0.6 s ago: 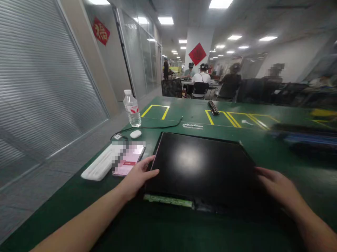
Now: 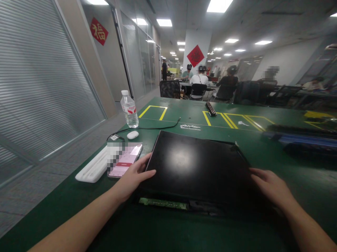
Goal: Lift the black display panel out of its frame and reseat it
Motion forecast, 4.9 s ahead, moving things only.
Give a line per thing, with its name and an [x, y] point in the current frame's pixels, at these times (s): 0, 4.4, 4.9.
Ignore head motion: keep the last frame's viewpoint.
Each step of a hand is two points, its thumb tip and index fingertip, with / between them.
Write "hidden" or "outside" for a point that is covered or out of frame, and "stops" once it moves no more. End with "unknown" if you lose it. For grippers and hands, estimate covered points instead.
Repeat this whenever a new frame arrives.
black display panel: [199, 169] hidden [219, 161]
left hand: [159, 169]/[159, 153] [141, 149]/[149, 146] [147, 162]/[155, 149]

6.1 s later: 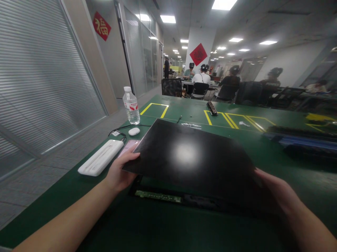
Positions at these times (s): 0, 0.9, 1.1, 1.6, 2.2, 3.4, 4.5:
black display panel: [196, 158] [189, 157] [190, 157] [191, 158] [191, 160] stops
left hand: [142, 153]/[148, 140] [148, 156]/[151, 139] [149, 157]/[153, 140] [154, 160]/[155, 139] [154, 161]/[154, 141] stops
right hand: [249, 171]/[242, 166] [256, 171]/[256, 163] [255, 170]/[255, 164] [255, 170]/[255, 167] [256, 170]/[256, 168] [251, 173]/[253, 172] [250, 172]/[251, 173]

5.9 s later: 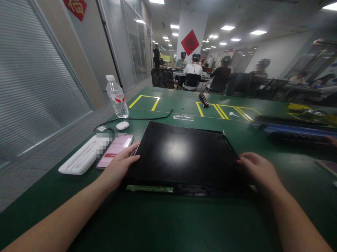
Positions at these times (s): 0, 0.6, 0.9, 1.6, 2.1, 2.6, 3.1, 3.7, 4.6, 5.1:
left hand: [142, 155]/[144, 142] [146, 158]/[149, 144] [147, 160]/[150, 147] [144, 162]/[148, 150] [145, 162]/[148, 149] [148, 169]/[151, 151] [142, 181]/[154, 160] [140, 179]/[155, 167] [140, 159]/[144, 152] [136, 162]/[146, 153]

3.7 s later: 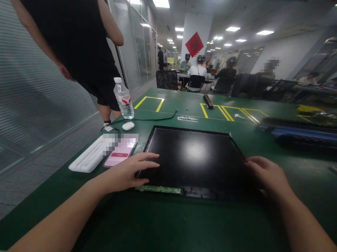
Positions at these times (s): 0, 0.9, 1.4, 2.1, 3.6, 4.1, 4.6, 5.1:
left hand: [144, 179]/[159, 167] [145, 159]/[149, 152] [141, 162]/[151, 153] [143, 159]/[151, 150] [152, 156]/[151, 145] [150, 155]/[149, 141] [150, 154]/[149, 139] [148, 153]/[148, 138]
right hand: [247, 162]/[246, 163] [251, 162]/[246, 163] [247, 163]/[242, 164] [250, 165]/[242, 162] stops

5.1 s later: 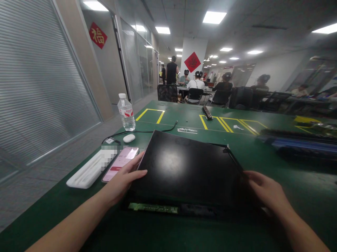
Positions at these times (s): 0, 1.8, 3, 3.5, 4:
black display panel: [191, 169] [208, 171] [277, 164] [274, 164] [272, 165]
left hand: [148, 168]/[149, 151] [145, 168]/[148, 149] [149, 219]/[167, 197] [153, 210]/[169, 200] [154, 210]/[169, 199]

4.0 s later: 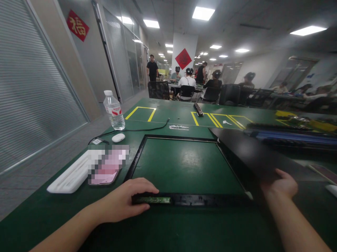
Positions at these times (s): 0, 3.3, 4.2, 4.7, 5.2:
black display panel: [255, 155] [184, 163] [179, 159] stops
left hand: [147, 207]/[161, 196] [128, 155]/[134, 144] [133, 156]/[135, 146] [133, 155]/[134, 144] [138, 158]/[137, 146]
right hand: [271, 171]/[279, 170] [241, 160]/[231, 160] [247, 157]/[237, 152] [243, 158]/[233, 154] [247, 156]/[235, 155]

